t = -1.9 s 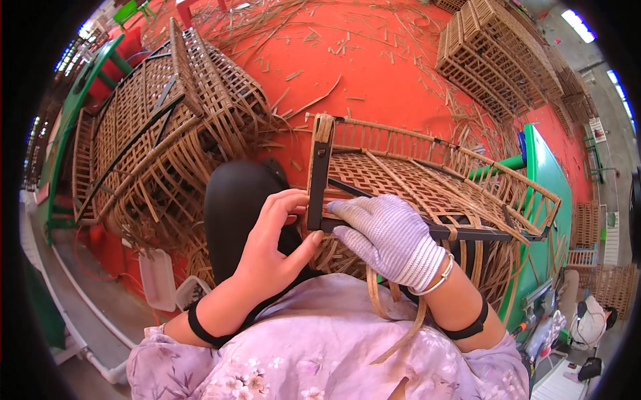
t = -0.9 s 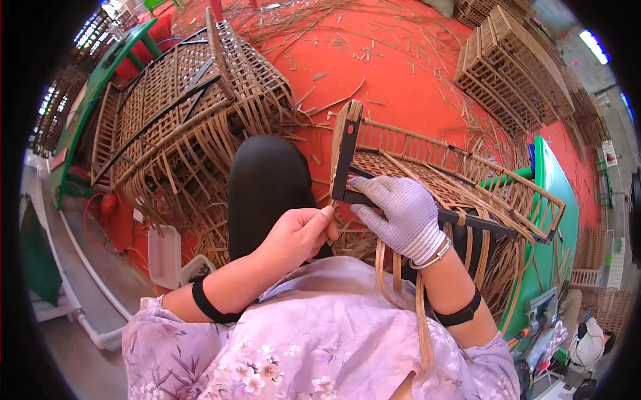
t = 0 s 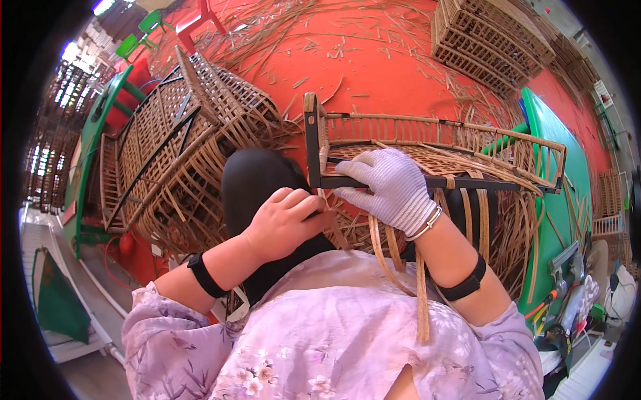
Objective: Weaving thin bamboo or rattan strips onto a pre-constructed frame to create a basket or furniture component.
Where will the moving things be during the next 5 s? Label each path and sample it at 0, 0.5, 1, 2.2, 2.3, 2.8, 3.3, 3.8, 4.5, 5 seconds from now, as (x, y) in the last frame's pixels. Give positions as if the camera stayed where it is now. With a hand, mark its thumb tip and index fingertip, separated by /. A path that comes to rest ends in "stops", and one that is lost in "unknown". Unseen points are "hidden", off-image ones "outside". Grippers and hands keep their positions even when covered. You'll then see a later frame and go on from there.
long thin rattan strip: (330, 218) (323, 230) (352, 166) (253, 103) (282, 129) (233, 137) (298, 103) (276, 93) (346, 112) (355, 117)
left hand: (314, 225)/(332, 213) (322, 219)/(327, 212) (313, 191)/(321, 223) (305, 172)/(321, 162) (304, 185)/(321, 175) (286, 167)/(302, 172) (314, 137)/(317, 137) (291, 121)/(296, 118) (303, 118)/(312, 106) (290, 121)/(302, 107)
right hand: (343, 193)/(345, 171) (341, 193)/(342, 169) (333, 195)/(344, 178) (331, 200)/(339, 180) (331, 200)/(340, 179) (326, 196)/(338, 177) stops

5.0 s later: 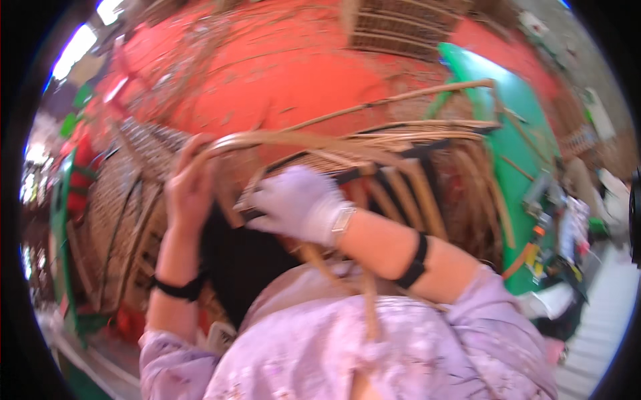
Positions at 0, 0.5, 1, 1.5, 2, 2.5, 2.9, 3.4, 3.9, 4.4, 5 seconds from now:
woven rattan panel with black metal frame: (356, 145) (366, 144) (377, 133) (379, 129) (349, 145) (339, 139) (305, 145) (311, 146) (311, 146) (307, 152) (355, 146)
long thin rattan strip: (262, 138) (251, 98) (252, 133) (252, 136) (255, 113) (245, 65) (268, 114) (246, 91) (254, 75) (248, 84) (208, 87)
gray pneumatic staple gun: (543, 200) (543, 200) (535, 197) (535, 195) (547, 189) (538, 158) (276, 175) (283, 162) (257, 168) (267, 161) (578, 161)
left hand: (204, 165)/(211, 148) (186, 161)/(193, 148) (183, 164)/(187, 152) (186, 163)/(191, 151) (216, 154)/(220, 141) (222, 150)/(222, 145) (228, 147)/(229, 142) (231, 146)/(235, 136) (232, 147)/(235, 136) (228, 147)/(232, 138) (225, 158)/(220, 127)
right hand: (257, 225)/(261, 205) (521, 162)/(519, 157) (549, 202)/(543, 212) (542, 192)/(537, 195) (559, 183)/(557, 185) (534, 226)/(517, 165) (308, 242)/(311, 195) (307, 209)/(309, 176) (279, 213)/(281, 186) (283, 203)/(284, 177) (579, 205)/(556, 132)

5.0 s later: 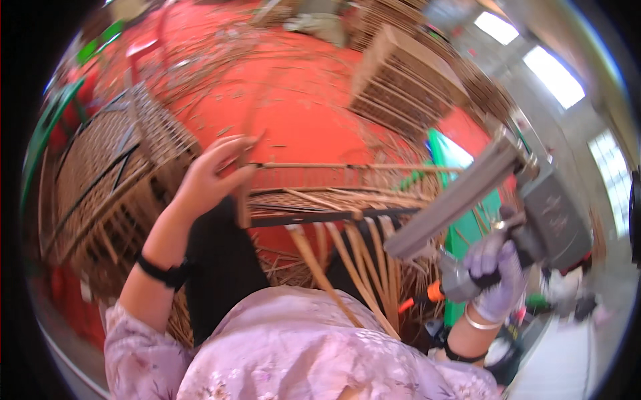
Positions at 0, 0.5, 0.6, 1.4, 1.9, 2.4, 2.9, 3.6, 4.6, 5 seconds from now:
woven rattan panel with black metal frame: (340, 197) (363, 192) (365, 193) (369, 194) (366, 196) (360, 195) (354, 194) (354, 194) (331, 194) (331, 197)
long thin rattan strip: (254, 105) (208, 109) (199, 141) (174, 199) (202, 131) (195, 143) (190, 145) hidden (213, 130) (190, 129)
gray pneumatic staple gun: (506, 220) (484, 261) (475, 266) (480, 270) stops
yellow-handled cutters: (462, 313) (462, 313) (462, 313) (462, 313) (465, 312) (488, 317) (506, 251) (291, 280) (299, 179) (281, 179)
left hand: (244, 171)/(248, 143) (201, 161)/(208, 143) (197, 160)/(203, 142) (194, 163)/(202, 150) (199, 173)/(208, 157) (196, 179)/(203, 157) (110, 207)/(116, 168) (273, 281)/(282, 263) (238, 161)/(232, 160) (227, 168)/(230, 168)
right hand: (504, 245)/(494, 205) (496, 261)/(489, 255) (490, 263)/(483, 262) (480, 283)/(475, 290) (464, 315)/(474, 318) (497, 317)/(500, 316) (520, 272)/(526, 263) (344, 297)/(346, 277) (309, 202)/(318, 171) (298, 197)/(305, 163)

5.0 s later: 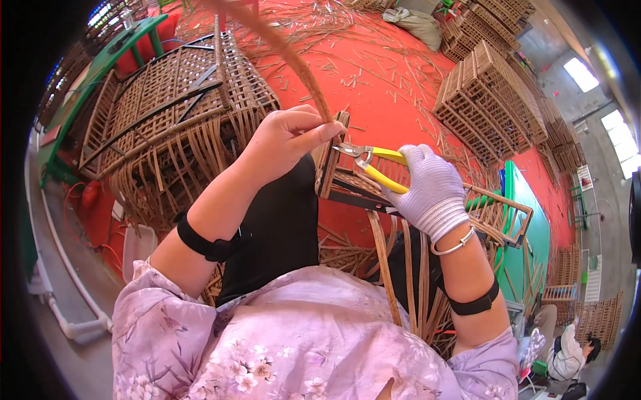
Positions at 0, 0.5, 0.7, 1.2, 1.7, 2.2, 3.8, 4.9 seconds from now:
woven rattan panel with black metal frame: (416, 197) (415, 196) (416, 197) (419, 195) (422, 199) (430, 200) (413, 195) (408, 186)
long thin rattan strip: (306, 78) (315, 68) (314, 69) (302, 76) (332, 102) (273, 79) (354, 99) (396, 141)
gray pneumatic staple gun: (512, 320) (512, 320) (512, 320) (512, 320) (512, 320) (512, 320) (510, 319) (312, 247)
yellow-handled cutters: (374, 162) (375, 161) (373, 158) (375, 163) (519, 267) (511, 350) hidden hidden
left hand: (332, 131)/(333, 132) (332, 131)/(333, 133) (333, 130)/(333, 134) (329, 119)/(332, 130) (336, 177)/(331, 166) (301, 148)/(299, 148) (340, 171)/(337, 162) (354, 174)/(349, 167)
right hand: (389, 186)/(407, 155) (389, 184)/(407, 155) (388, 178)/(408, 149) (390, 178)/(411, 166) (507, 270)/(521, 265) (502, 349)/(513, 356) (524, 313)/(517, 312) (418, 279)/(424, 254)

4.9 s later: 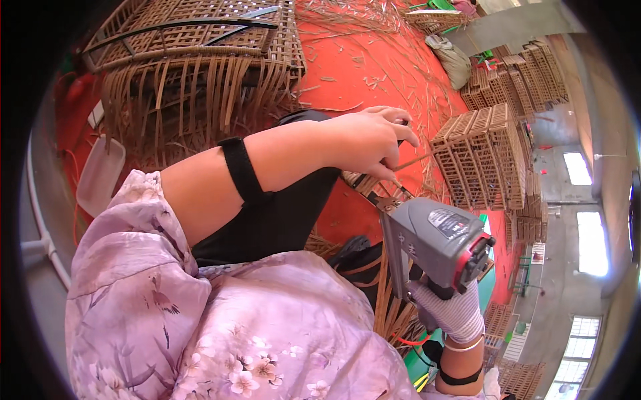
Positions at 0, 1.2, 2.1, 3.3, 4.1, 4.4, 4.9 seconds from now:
long thin rattan strip: (416, 161) (431, 161) (422, 156) (403, 135) stops
gray pneumatic staple gun: (429, 248) (419, 245) (418, 245) (426, 354) (427, 364) (434, 374) (434, 357)
left hand: (386, 178)/(382, 169) (387, 181)/(384, 170) (382, 181)/(380, 168) (187, 229)/(185, 230) (155, 252)/(157, 258) (148, 261)/(152, 266) (142, 254)/(156, 267)
right hand: (414, 290)/(426, 270) (400, 285)/(412, 255) (404, 284)/(418, 255) (440, 362)/(435, 358) (434, 370)/(430, 368) (428, 373)/(426, 368) (438, 368)/(433, 364)

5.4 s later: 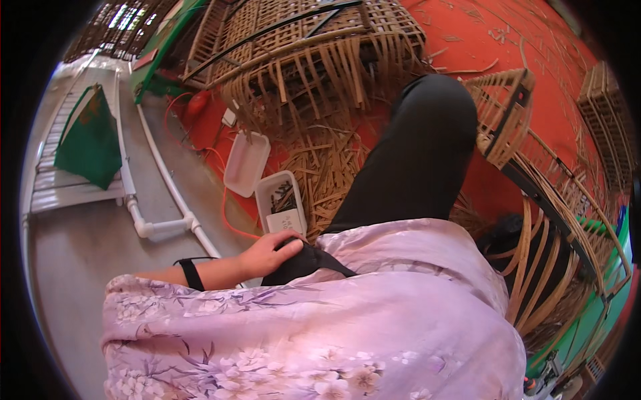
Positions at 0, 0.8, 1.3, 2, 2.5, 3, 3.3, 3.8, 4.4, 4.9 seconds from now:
gray pneumatic staple gun: (546, 378) (547, 376) (541, 365) (544, 371) (543, 376) (541, 382) (539, 379) (547, 380) hidden (586, 326)
left hand: (298, 240)/(305, 245) (297, 267)/(302, 270) (315, 187)/(311, 197) (333, 156)/(331, 171) (316, 219)/(311, 220) (312, 196)/(312, 194) (303, 189)/(303, 187) (309, 164)/(311, 162) (522, 232)/(532, 228) (532, 314)/(565, 324)
right hand: (547, 382)/(546, 377) (547, 386)/(546, 380) (545, 377)/(541, 373) (543, 388)/(535, 390) (593, 353)/(589, 358) outside (541, 387)/(530, 387) (554, 380)/(548, 380) unknown

